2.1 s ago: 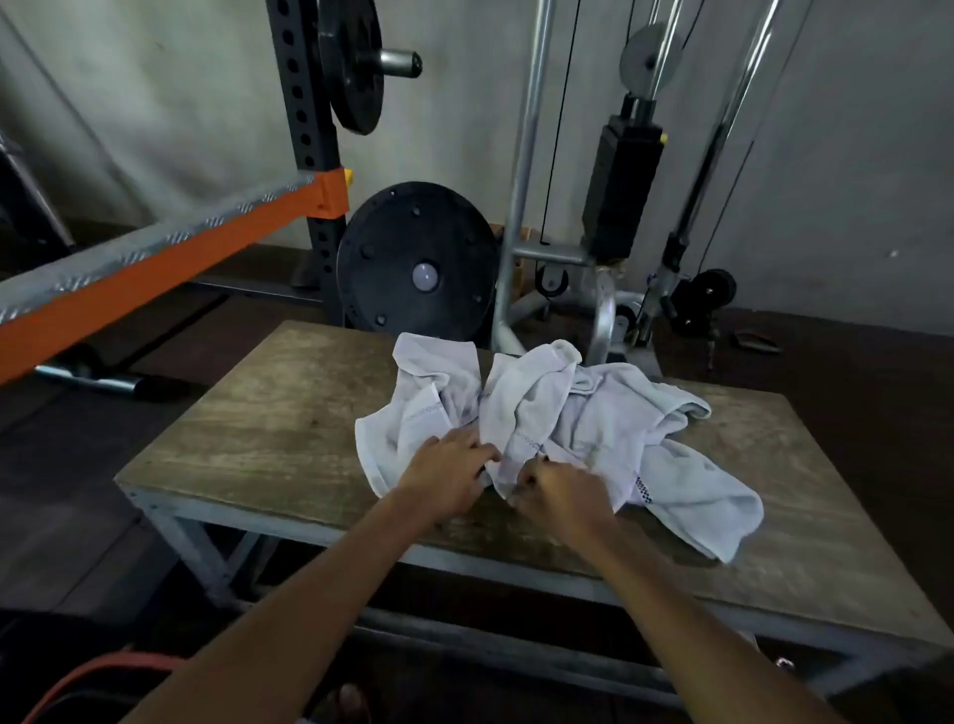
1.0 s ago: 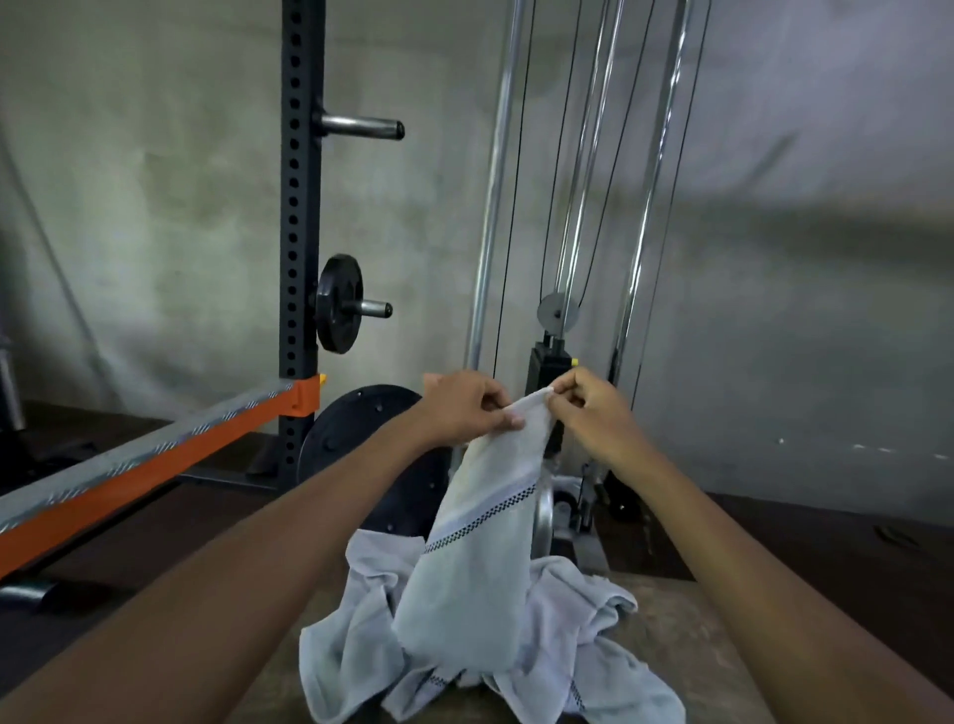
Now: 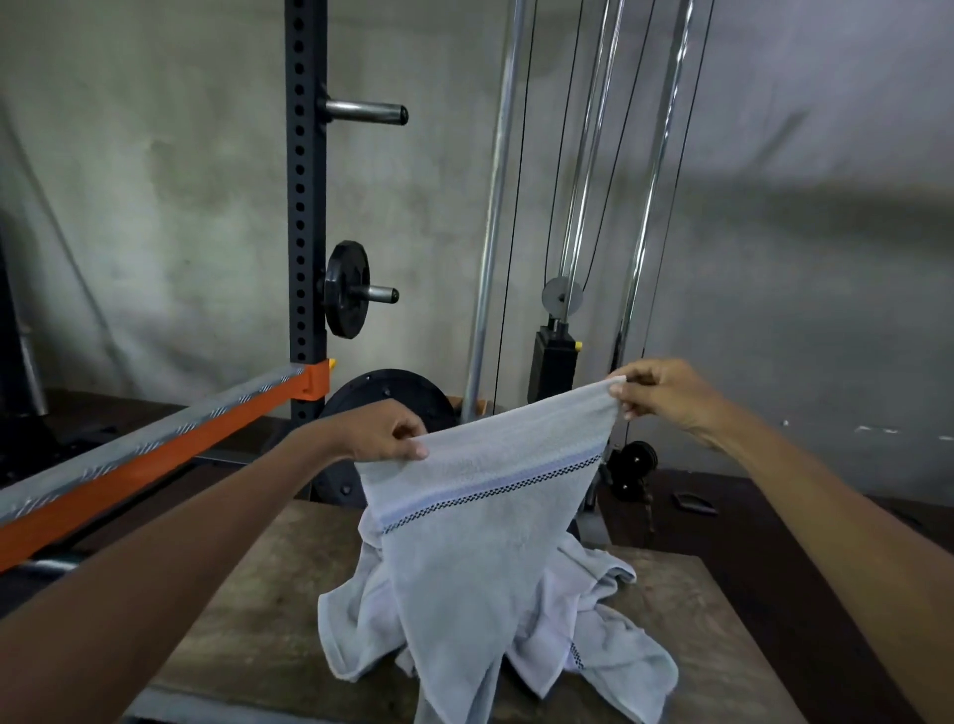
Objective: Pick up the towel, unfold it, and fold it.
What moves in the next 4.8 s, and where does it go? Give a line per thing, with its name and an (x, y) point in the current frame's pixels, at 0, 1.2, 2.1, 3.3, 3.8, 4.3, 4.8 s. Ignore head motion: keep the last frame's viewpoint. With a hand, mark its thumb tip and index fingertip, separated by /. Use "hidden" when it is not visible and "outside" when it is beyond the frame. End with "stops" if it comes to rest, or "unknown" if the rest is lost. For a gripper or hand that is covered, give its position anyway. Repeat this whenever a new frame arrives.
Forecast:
white towel with checkered stripe: (477, 537) (537, 448) (533, 413) (489, 698) (502, 652) (505, 671) (503, 663)
left hand: (428, 449)/(425, 453) (421, 229)/(419, 233) (435, 223)/(441, 228) (373, 630)/(365, 636) (426, 534)/(425, 542) (433, 556)/(431, 559) (432, 554)/(430, 556)
right hand: (617, 390)/(608, 388) (729, 250)/(729, 249) (687, 252)/(687, 249) (637, 670)/(638, 668) (609, 567)/(604, 566) (586, 573)/(577, 572) (564, 583)/(546, 562)

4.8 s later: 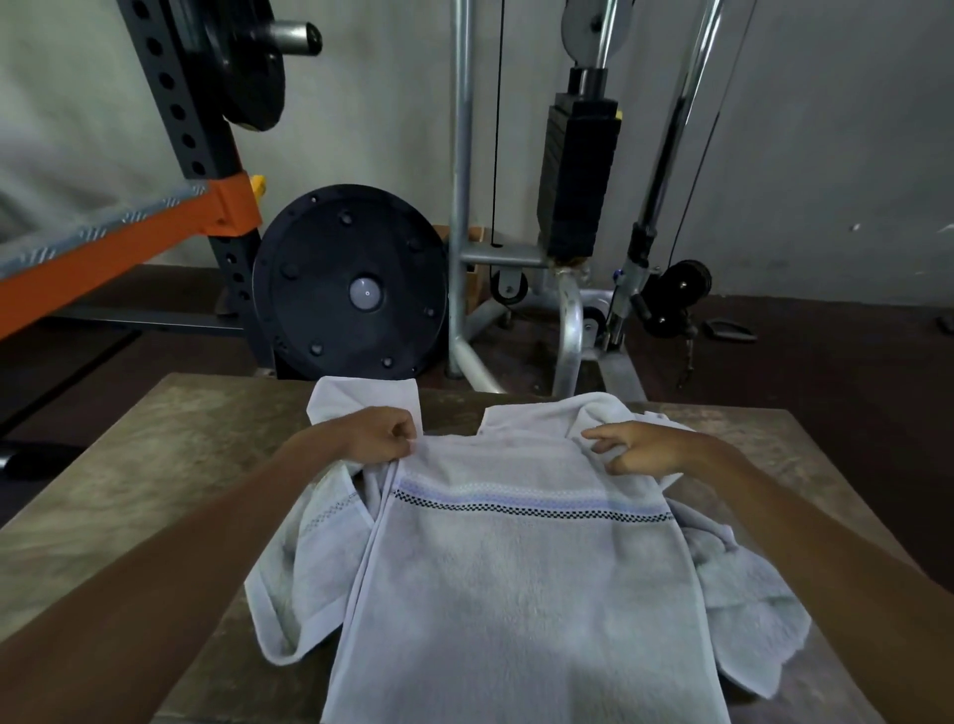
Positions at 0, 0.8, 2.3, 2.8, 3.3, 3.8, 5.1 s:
white towel with checkered stripe: (526, 582) (526, 592) (552, 520) (626, 584) (805, 423) (612, 665) outside
left hand: (412, 443)/(410, 446) (375, 430)/(366, 434) (219, 249)/(217, 248) outside/(5, 42) unknown
right hand: (611, 469)/(580, 439) (662, 452)/(659, 450) (876, 274)/(837, 274) outside outside outside outside

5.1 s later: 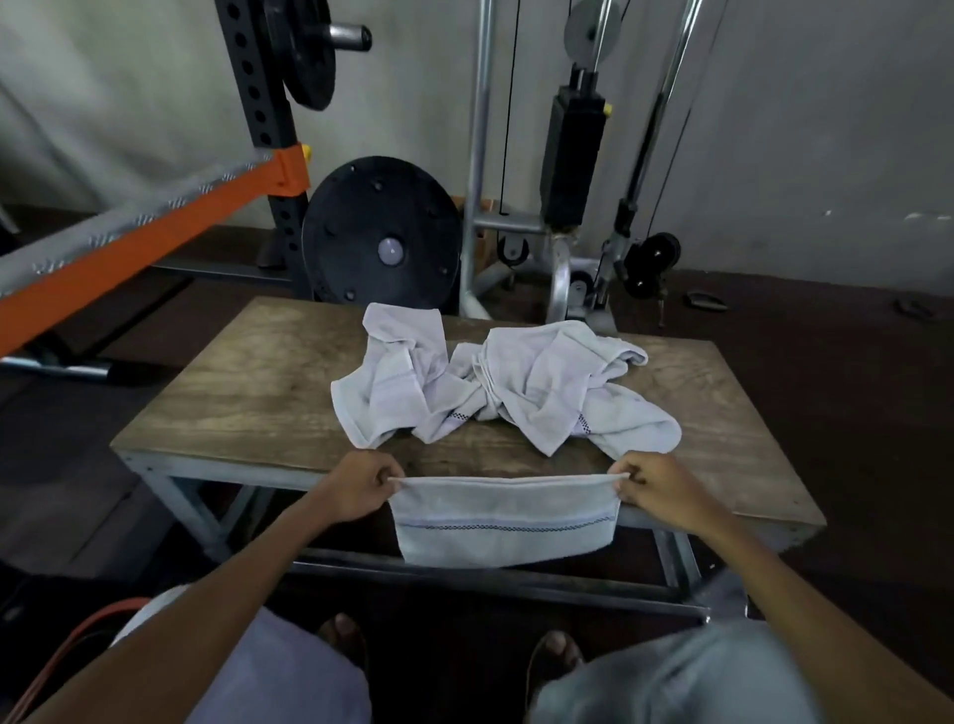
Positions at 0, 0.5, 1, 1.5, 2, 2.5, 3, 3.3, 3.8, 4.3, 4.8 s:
white towel with checkered stripe: (507, 519) (517, 413) (534, 322) (514, 417) (516, 399) (517, 398) (534, 349) (546, 323) (558, 283) (564, 307) (509, 383)
left hand: (394, 484)/(398, 488) (403, 289)/(406, 293) (386, 306)/(396, 304) (402, 432)/(408, 433) (431, 342)/(434, 346) (435, 343)/(439, 343) (417, 298)/(423, 301) (396, 249)/(397, 238) (377, 195)/(372, 190) (396, 255)/(394, 249) (395, 346)/(393, 337)
right hand: (620, 487)/(611, 489) (658, 296)/(652, 298) (684, 335)/(680, 335) (627, 447)/(621, 449) (608, 369)/(604, 372) (608, 366)/(603, 366) (662, 316)/(657, 316) (719, 272)/(716, 265) (757, 236)/(760, 232) (749, 255)/(749, 252) (638, 364)/(636, 362)

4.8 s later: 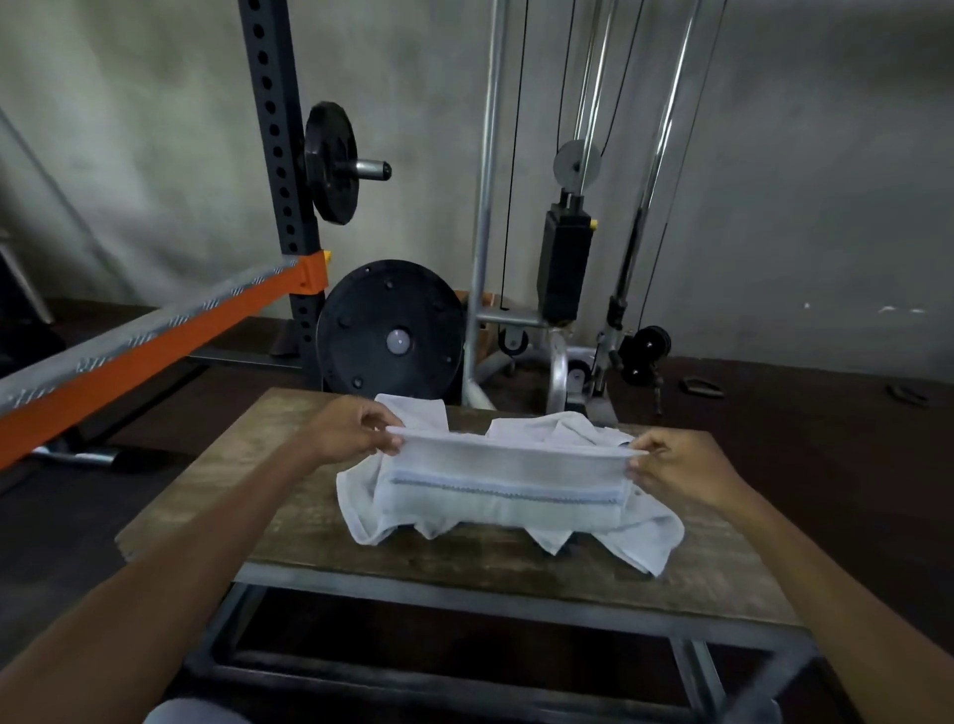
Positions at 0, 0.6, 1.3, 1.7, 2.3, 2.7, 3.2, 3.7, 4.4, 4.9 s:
white towel with checkered stripe: (510, 481) (495, 515) (494, 525) (503, 524) (493, 525) (485, 524) (484, 524) (515, 519) (546, 523) (547, 522)
left hand: (402, 445)/(401, 436) (377, 575)/(384, 557) (469, 535)/(450, 502) (451, 538)/(425, 498) (398, 523)/(382, 514) (382, 563)/(368, 567) (394, 552)/(389, 564) (469, 539)/(457, 526) (586, 574)/(593, 559) (529, 486)/(525, 462)
right hand: (632, 463)/(630, 460) (599, 565)/(601, 554) (500, 528)/(512, 493) (555, 526)/(573, 488) (547, 480)/(553, 472) (408, 480)/(410, 475) (402, 480)/(408, 482) (485, 445)/(489, 451) (574, 476)/(576, 473) (577, 485)/(599, 487)

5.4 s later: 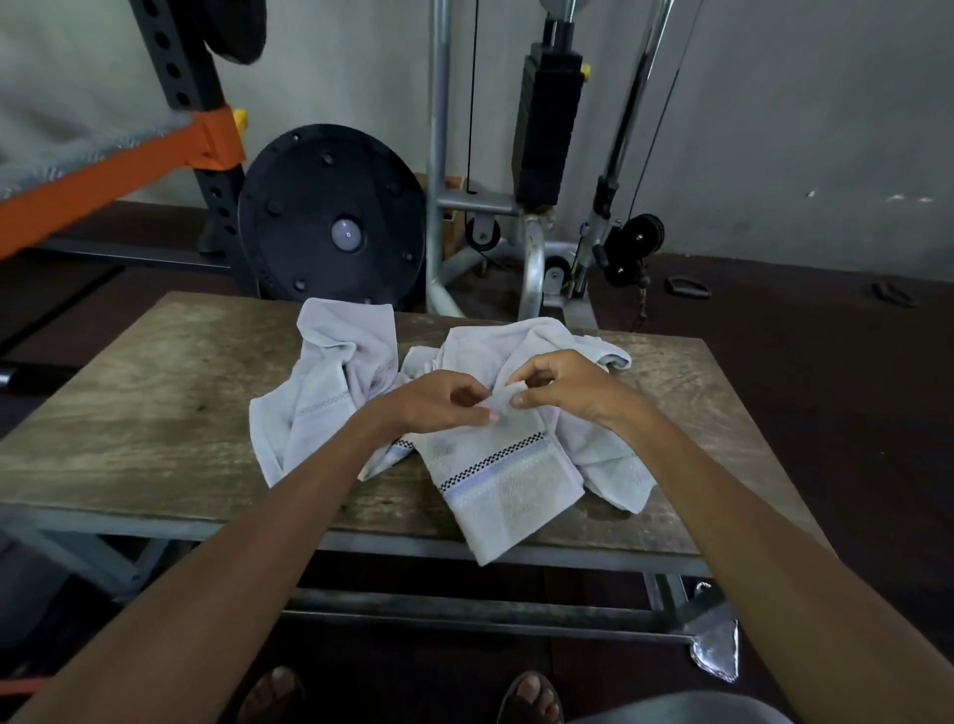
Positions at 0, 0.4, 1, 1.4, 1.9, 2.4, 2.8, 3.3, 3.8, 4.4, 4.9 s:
white towel with checkered stripe: (495, 467) (456, 466) (446, 473) (460, 460) (457, 458) (454, 464) stops
left hand: (500, 414)/(496, 404) (441, 403)/(441, 413) (399, 419)/(399, 431) (401, 400)/(402, 415) (406, 516)/(411, 501) (405, 520)/(395, 520) (406, 511)/(403, 531) (382, 471)/(364, 492) (477, 467)/(481, 424) (483, 470)/(483, 424) (486, 455)/(483, 409)
right hand: (511, 406)/(507, 389) (499, 458)/(516, 453) (500, 423)/(494, 416) (511, 406)/(523, 387) (410, 462)/(411, 420) (413, 457)/(412, 419) (415, 459)/(412, 420) (452, 432)/(456, 400) (507, 515)/(501, 501) (502, 550)/(485, 531) (498, 530)/(486, 512)

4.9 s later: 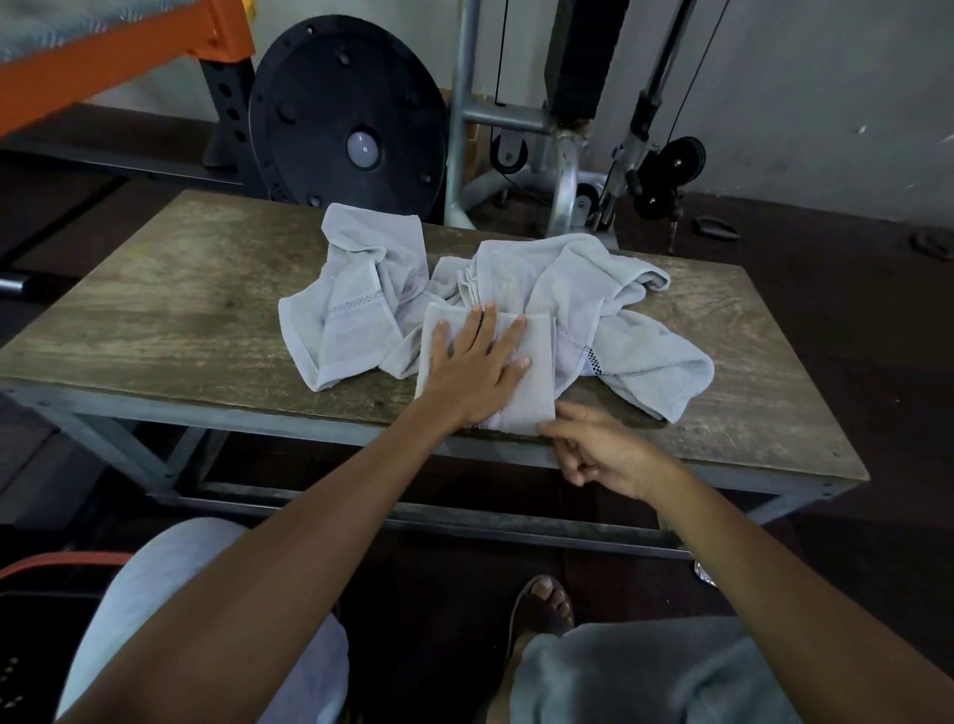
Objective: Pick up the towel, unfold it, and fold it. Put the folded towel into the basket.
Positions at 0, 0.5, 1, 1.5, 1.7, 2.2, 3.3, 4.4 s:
white towel with checkered stripe: (486, 369) (492, 369) (493, 370) (490, 375) (490, 373) (493, 374) (20, 281) outside
left hand: (524, 358)/(521, 313) (532, 360)/(523, 314) (517, 351)/(517, 314) (481, 370)/(471, 323) (475, 368)/(452, 319) (463, 358)/(428, 321) outside outside
right hand: (536, 428)/(523, 413) (546, 424)/(541, 426) (562, 402)/(569, 407) (506, 366)/(538, 320) (515, 357)/(550, 315) (522, 359)/(551, 360) (158, 168)/(206, 124) outside

